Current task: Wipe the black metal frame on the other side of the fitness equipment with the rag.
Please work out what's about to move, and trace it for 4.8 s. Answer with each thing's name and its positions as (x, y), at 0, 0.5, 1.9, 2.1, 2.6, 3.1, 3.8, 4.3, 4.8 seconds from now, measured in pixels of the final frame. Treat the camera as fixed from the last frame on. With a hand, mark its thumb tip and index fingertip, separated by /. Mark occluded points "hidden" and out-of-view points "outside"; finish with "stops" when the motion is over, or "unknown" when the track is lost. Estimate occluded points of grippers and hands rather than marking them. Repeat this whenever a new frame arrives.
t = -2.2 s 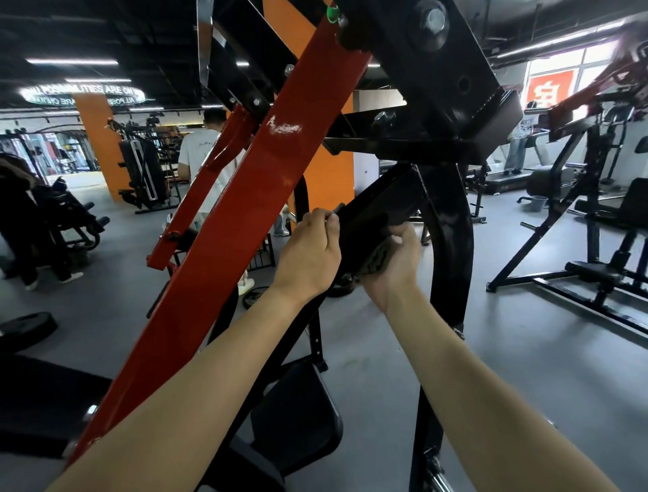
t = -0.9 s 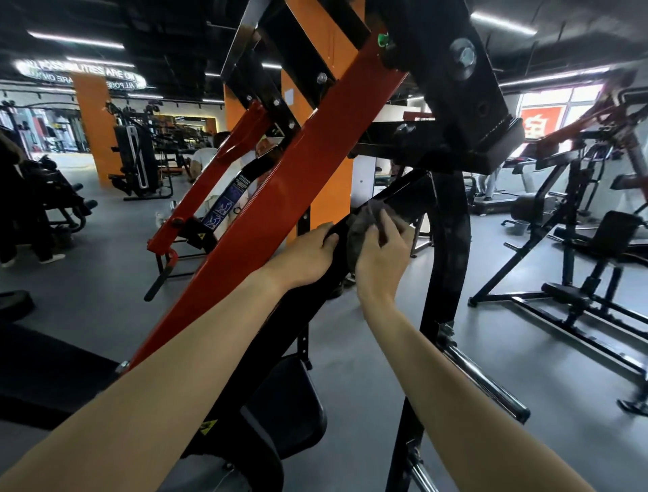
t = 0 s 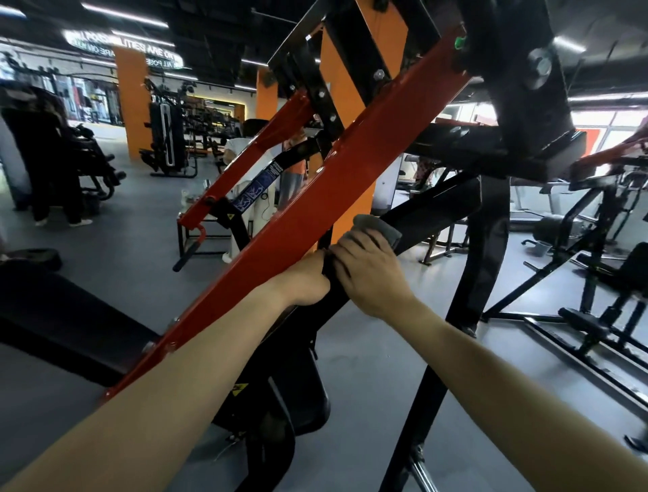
dark gray rag: (373, 232) (384, 224) (383, 237) (370, 256) (351, 266) (316, 290) (296, 302) (304, 303) (322, 316)
left hand: (324, 275)/(325, 273) (325, 283)/(328, 270) (335, 284)/(328, 260) (333, 287)/(330, 262) (317, 293)/(321, 277) (280, 340)/(273, 329) (254, 363)/(242, 334) (285, 345)/(277, 320) (294, 343)/(276, 316)
right hand: (339, 259)/(338, 251) (355, 244)/(353, 232) (375, 258)/(371, 237) (360, 278)/(358, 258) (337, 291)/(331, 272) (294, 321)/(292, 316) (276, 325)/(282, 326) (312, 339)/(293, 334) (332, 321)/(335, 314)

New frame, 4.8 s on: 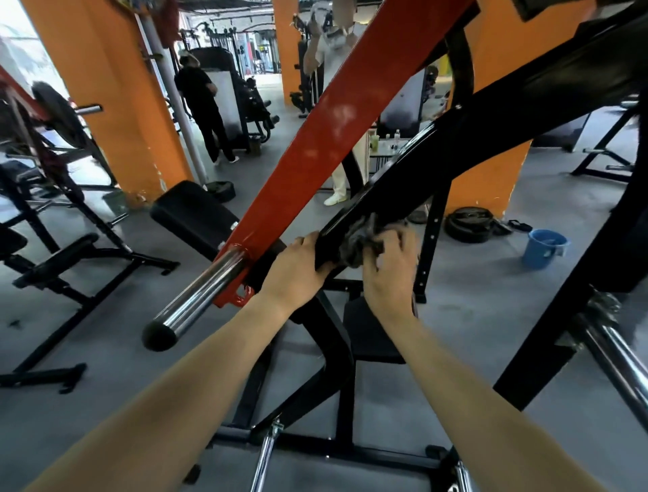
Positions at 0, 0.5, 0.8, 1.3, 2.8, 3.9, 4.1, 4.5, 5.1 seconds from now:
dark gray rag: (362, 240) (371, 252) (362, 260) (364, 260) (274, 266) (282, 306) (283, 301) (270, 316) (336, 336)
left hand: (332, 263)/(320, 235) (328, 254)/(316, 232) (327, 255)/(315, 233) (324, 255)/(314, 230) (262, 314)/(262, 293) (272, 329)/(274, 316) (277, 328)/(278, 317) (281, 331)/(278, 315) (325, 334)/(324, 332)
right hand: (374, 248)/(377, 240) (380, 231)/(355, 228) (369, 235)/(350, 230) (371, 239)/(354, 234) (284, 277)/(280, 270) (285, 306)/(283, 299) (290, 291)/(290, 286) (270, 311)/(269, 305) (346, 327)/(340, 320)

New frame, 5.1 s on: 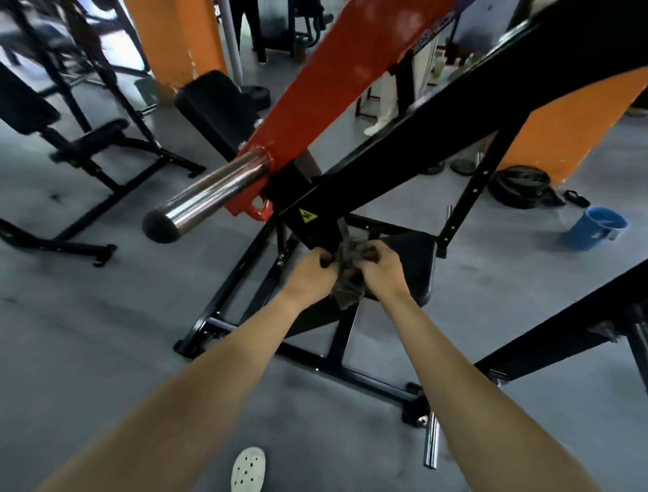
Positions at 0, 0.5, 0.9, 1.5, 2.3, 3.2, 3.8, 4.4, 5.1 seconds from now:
dark gray rag: (350, 270) (377, 287) (351, 290) (347, 262) (319, 247) (330, 250) (327, 240) (334, 257) (349, 294)
left hand: (340, 265)/(339, 263) (368, 266)/(359, 279) (349, 261)/(345, 264) (319, 280)/(329, 271) (299, 251)/(306, 249) (331, 258)/(325, 244) (324, 248)/(324, 242) (323, 264)/(328, 249) (334, 289)/(341, 270)
right hand: (364, 263)/(358, 255) (400, 288)/(399, 276) (362, 293)/(366, 293) (378, 230)/(365, 231) (330, 243)/(345, 221) (334, 249)/(344, 232) (336, 236)/(344, 228) (334, 264)/(355, 247) (334, 293)/(351, 285)

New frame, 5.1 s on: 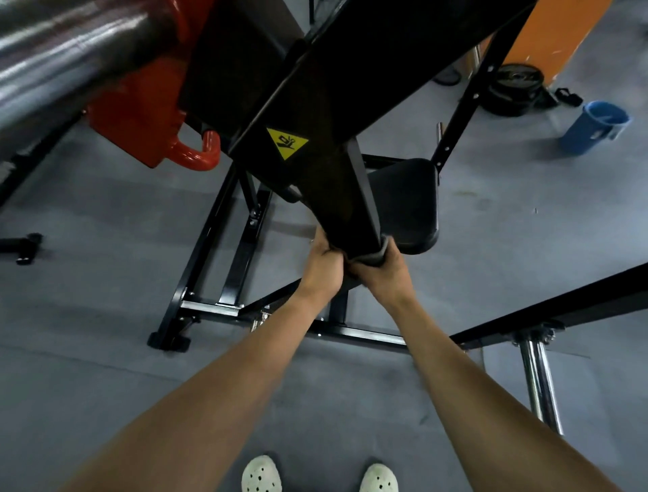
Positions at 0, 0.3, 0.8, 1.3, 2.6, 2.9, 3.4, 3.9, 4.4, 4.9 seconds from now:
dark gray rag: (363, 261) (357, 268) (353, 261) (356, 268) (355, 271) (355, 277) (350, 276) (340, 280) (328, 286) (318, 292)
left hand: (340, 257)/(345, 227) (338, 254)/(346, 228) (347, 269)/(343, 260) (342, 280)/(343, 274) (332, 248)/(350, 246) (334, 255)/(349, 250) (334, 248)/(349, 249) (328, 259)/(342, 263) (314, 262)/(322, 269) (302, 279)/(312, 284)
right hand: (344, 266)/(364, 248) (359, 270)/(377, 248) (377, 259)/(375, 225) (379, 264)/(369, 238) (382, 266)/(370, 244) (367, 275)/(371, 258) (362, 272)/(374, 256) (346, 280)/(357, 272) (330, 290)/(335, 278) (323, 290)/(324, 281)

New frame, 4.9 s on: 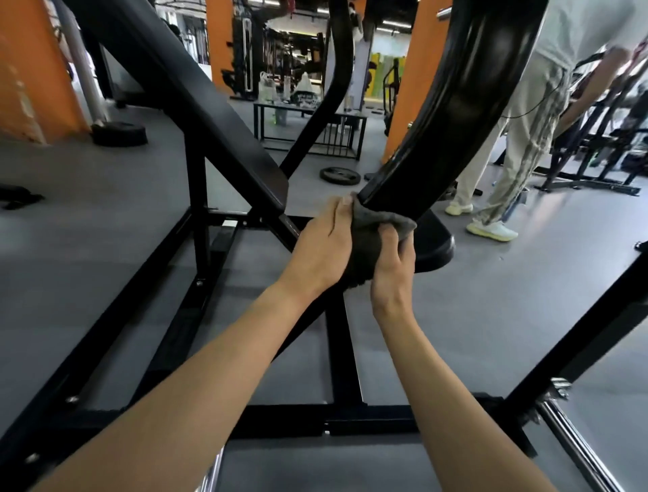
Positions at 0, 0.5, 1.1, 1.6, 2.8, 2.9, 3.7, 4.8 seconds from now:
dark gray rag: (371, 237) (360, 257) (338, 285) (318, 300) (298, 314) (291, 321) (276, 339) (257, 363)
left hand: (344, 202)/(356, 226) (343, 216)/(353, 233) (324, 242)/(333, 256) (297, 259)/(314, 270) (271, 282)/(291, 298) (263, 291)/(282, 307) (250, 308)/(269, 322) (238, 305)/(256, 332)
right hand: (380, 228)/(375, 221) (370, 248)/(351, 247) (349, 268)/(333, 270) (330, 286)/(321, 284) (301, 306)/(305, 300) (289, 317)/(294, 308) (272, 335)/(288, 327) (253, 366)/(268, 363)

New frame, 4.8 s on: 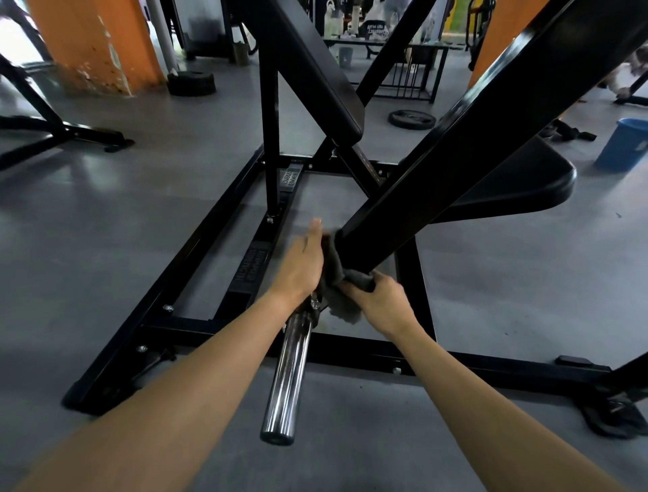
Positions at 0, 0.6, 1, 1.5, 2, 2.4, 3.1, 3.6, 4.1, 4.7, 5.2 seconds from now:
dark gray rag: (340, 281) (347, 283) (359, 303) (404, 323) (417, 335) (407, 353) (490, 320) (464, 355) (489, 359) (572, 364) (565, 366)
left hand: (325, 215)/(339, 251) (318, 240)/(333, 255) (343, 279)/(334, 279) (383, 296)/(367, 298) (400, 310)/(396, 299) (393, 336)/(409, 330) (440, 347)/(427, 335) (451, 369)/(446, 359) (471, 369)/(464, 355) (513, 385)/(514, 358) (521, 379)/(517, 348)
right hand: (336, 283)/(350, 285) (353, 287)/(357, 283) (375, 302)/(371, 305) (415, 319)/(412, 318) (426, 335)/(445, 304) (421, 347)/(422, 332) (501, 326)/(509, 329) (456, 367)/(456, 355) (488, 358)/(475, 359) (567, 370)/(564, 367) (553, 372)/(549, 367)

